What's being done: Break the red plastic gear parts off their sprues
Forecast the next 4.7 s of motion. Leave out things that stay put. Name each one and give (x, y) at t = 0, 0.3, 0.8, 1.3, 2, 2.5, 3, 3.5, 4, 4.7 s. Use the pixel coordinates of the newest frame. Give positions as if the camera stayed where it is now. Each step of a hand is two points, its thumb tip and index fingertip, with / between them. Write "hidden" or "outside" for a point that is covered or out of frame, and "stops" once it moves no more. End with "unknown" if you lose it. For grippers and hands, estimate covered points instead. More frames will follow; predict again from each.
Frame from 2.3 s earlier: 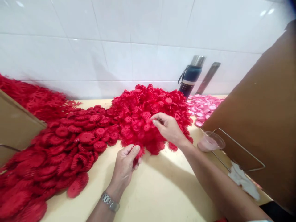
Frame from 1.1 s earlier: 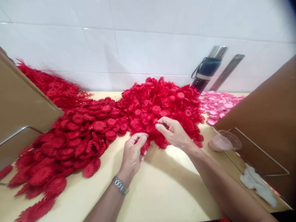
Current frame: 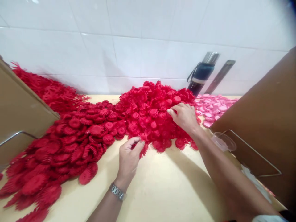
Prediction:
left hand: (144, 140)/(143, 142) (146, 143)/(148, 141) (144, 138)/(143, 143) (141, 138)/(146, 138) (148, 140)/(146, 146) (145, 139)/(143, 144) (140, 142)/(138, 143) (144, 138)/(141, 146) (140, 135)/(142, 149) (147, 141)/(146, 141)
right hand: (169, 109)/(172, 113) (146, 138)/(145, 138) (159, 121)/(158, 119) (161, 122)/(157, 124) (145, 145)/(147, 145) (155, 124)/(155, 127) (147, 127)/(146, 126) (140, 143)/(143, 145) (150, 133)/(153, 138) (150, 139)/(150, 137)

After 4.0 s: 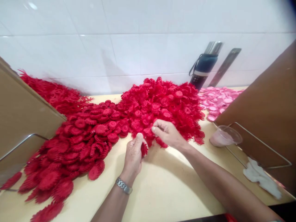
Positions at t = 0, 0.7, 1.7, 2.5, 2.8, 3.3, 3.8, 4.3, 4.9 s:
stack of red toothed discs: (144, 149) (147, 142) (151, 143) (149, 147) (147, 146) (145, 146) (147, 146) (145, 143) (145, 143)
left hand: (142, 132)/(145, 146) (149, 138)/(148, 138) (150, 140)/(148, 140) (153, 139)/(152, 143) (151, 141)/(150, 137) (151, 137)/(148, 144) (148, 137)/(151, 139) (151, 139)/(149, 140) (148, 136)/(149, 142)
right hand: (152, 130)/(156, 134) (152, 136)/(152, 134) (148, 135)/(157, 138) (154, 133)/(150, 135) (172, 104)/(171, 96) (148, 139)/(148, 140) (159, 114)/(157, 113) (152, 128)/(151, 134) (145, 144)/(150, 138)

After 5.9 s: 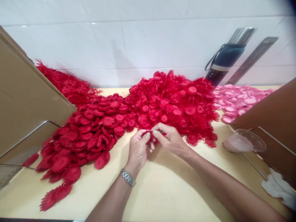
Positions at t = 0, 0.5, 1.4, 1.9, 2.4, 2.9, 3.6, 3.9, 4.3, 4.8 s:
stack of red toothed discs: (149, 137) (151, 139) (153, 141) (154, 142) (153, 139) (152, 140) (153, 136) (148, 134) (146, 135) (144, 135)
left hand: (154, 133)/(153, 134) (150, 129)/(148, 142) (158, 136)/(154, 142) (155, 131)/(154, 145) (158, 136)/(160, 135) (157, 133)/(156, 142) (158, 134)/(158, 138) (154, 132)/(154, 133) (154, 133)/(153, 131) (151, 132)/(150, 130)
right hand: (153, 132)/(152, 136) (152, 133)/(152, 135) (177, 115)/(171, 112) (156, 133)/(159, 137) (177, 106)/(175, 102) (158, 129)/(157, 131) (161, 121)/(160, 123) (160, 121)/(162, 123) (156, 130)/(157, 132) (158, 126)/(153, 128)

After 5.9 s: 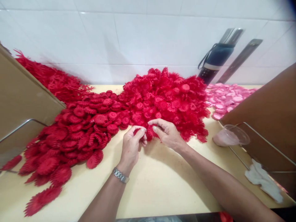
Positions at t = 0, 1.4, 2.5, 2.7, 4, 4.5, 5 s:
stack of red toothed discs: (138, 133) (143, 134) (147, 141) (152, 141) hidden hidden hidden
left hand: (146, 129)/(146, 131) (150, 134)/(149, 133) (152, 141)/(150, 137) (153, 138)/(157, 136) (132, 113)/(147, 113) (133, 118)/(148, 109) (137, 122)/(146, 113)
right hand: (153, 128)/(148, 124) (148, 128)/(159, 136) (223, 134)/(225, 134) (223, 135)/(225, 141) (131, 133)/(134, 112) (133, 125)/(142, 106) (131, 122)/(133, 99)

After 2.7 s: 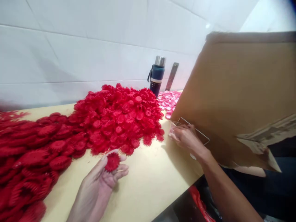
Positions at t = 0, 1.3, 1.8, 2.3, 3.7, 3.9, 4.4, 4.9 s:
stack of red toothed discs: (112, 162) hidden hidden hidden (119, 156) (120, 157) (116, 156) (110, 156)
left hand: (112, 157)/(117, 154) (81, 140)/(102, 134) (81, 145)/(102, 130) (88, 148)/(100, 134) (117, 153)/(122, 148) (119, 156)/(121, 150) (117, 155)/(119, 150) (118, 153)/(117, 152)
right hand: (172, 132)/(175, 137) (80, 163)/(85, 137) (82, 154)/(95, 128) (73, 152)/(79, 125) (118, 158)/(120, 152) (119, 153)/(117, 154) (136, 117)/(129, 116) (118, 147)/(114, 148)

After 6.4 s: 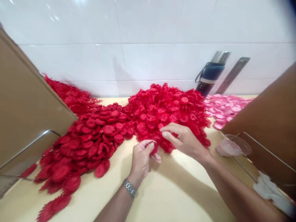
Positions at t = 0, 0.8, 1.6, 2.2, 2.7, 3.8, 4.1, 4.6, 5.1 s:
stack of red toothed discs: (153, 148) (155, 147) (157, 147) (155, 143) (158, 145) (153, 150) (159, 150) (157, 144) (151, 148)
left hand: (158, 142)/(158, 144) (155, 141)/(159, 144) (159, 143)/(161, 144) (155, 141)/(156, 144) (158, 142)/(161, 144) (153, 140)/(152, 151) (159, 143)/(157, 151) (158, 144)/(157, 148) (156, 141)/(151, 150)
right hand: (164, 134)/(160, 134) (159, 140)/(156, 145) (155, 144)/(157, 146) (179, 112)/(170, 111) (156, 143)/(156, 145) (155, 144)/(156, 146) (159, 141)/(160, 143) (162, 140)/(160, 143) (169, 134)/(165, 130)

